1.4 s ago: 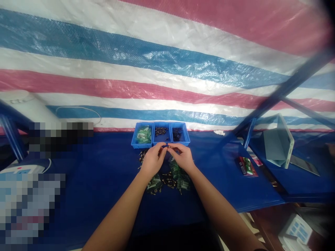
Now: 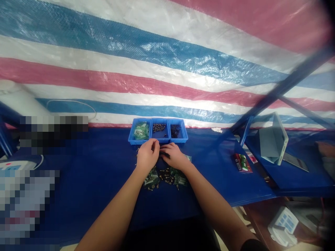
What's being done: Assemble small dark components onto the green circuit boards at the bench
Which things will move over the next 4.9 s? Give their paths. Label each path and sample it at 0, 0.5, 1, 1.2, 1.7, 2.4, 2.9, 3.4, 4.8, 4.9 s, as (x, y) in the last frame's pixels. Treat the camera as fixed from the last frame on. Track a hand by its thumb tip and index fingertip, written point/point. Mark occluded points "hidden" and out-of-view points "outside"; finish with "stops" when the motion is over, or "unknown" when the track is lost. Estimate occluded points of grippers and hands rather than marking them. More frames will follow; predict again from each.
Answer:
left hand: (158, 143)/(158, 144) (159, 144)/(159, 145) (164, 147)/(165, 144) (165, 148)/(166, 145) (164, 147)/(165, 146) (163, 146)/(165, 143) (163, 146)/(166, 145) (163, 146)/(164, 142) (165, 147)/(165, 143) (165, 147)/(166, 145)
right hand: (163, 155)/(158, 151) (162, 155)/(159, 154) (169, 144)/(167, 143) (167, 145)/(167, 144) (167, 145)/(166, 143) (167, 146)/(166, 142) (167, 147)/(165, 141) stops

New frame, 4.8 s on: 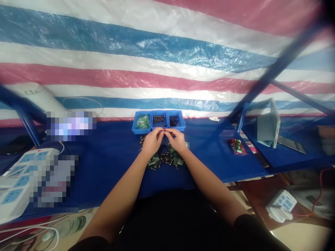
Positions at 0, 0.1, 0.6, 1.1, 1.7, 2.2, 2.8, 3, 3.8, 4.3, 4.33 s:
right hand: (167, 133)/(164, 130) (167, 133)/(164, 130) (167, 133)/(164, 129) (166, 134)/(163, 130) (166, 134)/(163, 130) (166, 134)/(163, 130) (165, 132)/(164, 128) (165, 131)/(166, 120) (162, 145)/(162, 145) (164, 141)/(164, 142) (164, 141)/(164, 141)

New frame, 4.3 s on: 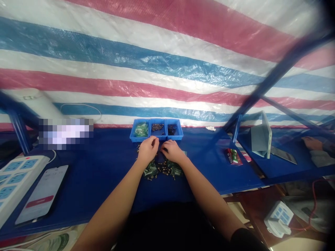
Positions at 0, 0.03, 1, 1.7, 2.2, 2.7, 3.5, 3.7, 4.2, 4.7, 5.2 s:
small dark component: hidden hidden (162, 140) (162, 140) (163, 139) (163, 139) (163, 140) (162, 140) (162, 140) (169, 135) hidden
right hand: (162, 150)/(162, 151) (162, 150)/(162, 150) (166, 142)/(163, 137) (166, 142)/(163, 139) (166, 142)/(163, 139) (166, 142)/(163, 139) (166, 142)/(163, 139) (165, 143)/(163, 140) (165, 142)/(163, 139) (170, 137)/(169, 135) (176, 134)/(177, 129)

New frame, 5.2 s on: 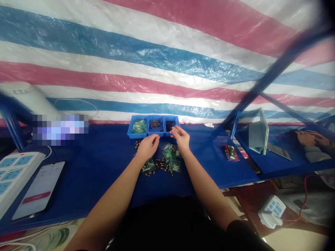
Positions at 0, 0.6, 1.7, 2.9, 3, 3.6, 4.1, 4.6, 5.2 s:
small green circuit board: hidden (168, 145) (164, 144) (162, 138) stops
right hand: (174, 130)/(175, 126) (166, 148)/(168, 140) (165, 139)/(162, 137) (166, 136)/(166, 137) (167, 136)/(166, 137) (168, 135)/(166, 135) (166, 138)/(166, 135) (167, 135)/(169, 130) (169, 135)/(167, 137)

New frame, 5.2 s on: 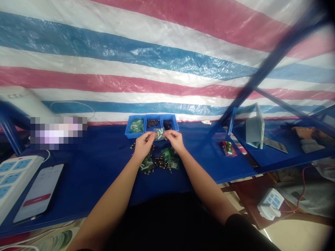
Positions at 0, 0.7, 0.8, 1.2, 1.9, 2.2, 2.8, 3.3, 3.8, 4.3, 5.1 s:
left hand: (155, 136)/(157, 136) (157, 137)/(153, 129) (157, 137)/(153, 129) (157, 137)/(154, 130) (155, 135)/(155, 135) (156, 136)/(156, 136) (155, 135)/(155, 134) (155, 135)/(152, 129) (156, 136)/(154, 130) (157, 137)/(157, 134) (156, 136)/(156, 133)

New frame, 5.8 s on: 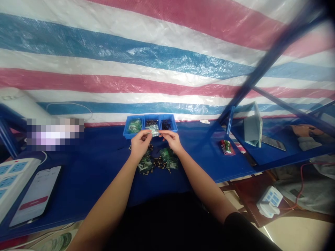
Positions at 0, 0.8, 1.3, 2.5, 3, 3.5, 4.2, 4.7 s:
small green circuit board: hidden (175, 148) (174, 141) (160, 139) stops
left hand: (151, 135)/(150, 132) (137, 132)/(139, 130) (140, 132)/(142, 132) (157, 139)/(157, 139) stops
right hand: (164, 134)/(159, 133) (178, 153)/(175, 144) (172, 145)/(171, 141) (163, 137)/(160, 135) (162, 137)/(160, 136) (161, 138)/(159, 135) (162, 137)/(163, 136) (163, 136)/(164, 136)

